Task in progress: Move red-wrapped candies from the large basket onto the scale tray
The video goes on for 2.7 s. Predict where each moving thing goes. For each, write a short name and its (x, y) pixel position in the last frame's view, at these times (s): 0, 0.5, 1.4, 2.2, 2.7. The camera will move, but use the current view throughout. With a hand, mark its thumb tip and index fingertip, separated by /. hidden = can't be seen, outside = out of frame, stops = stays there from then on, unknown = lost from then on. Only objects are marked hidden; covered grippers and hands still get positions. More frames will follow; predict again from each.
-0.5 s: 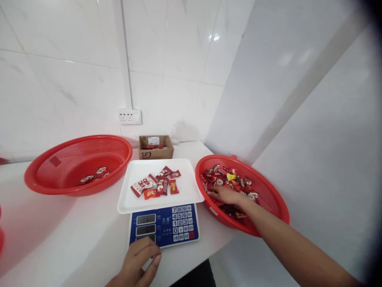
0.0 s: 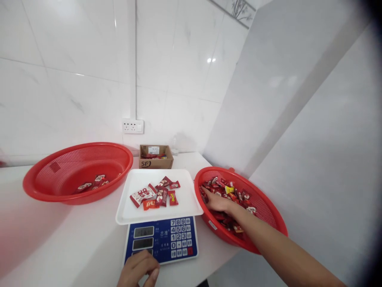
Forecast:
large red illustrated candy packet: hidden (208, 194) (167, 259) (169, 248) (171, 204)
right hand: (199, 201)/(197, 194) (209, 192)/(203, 185) (173, 266)/(172, 268) (175, 238)/(174, 224) (178, 214)/(172, 205)

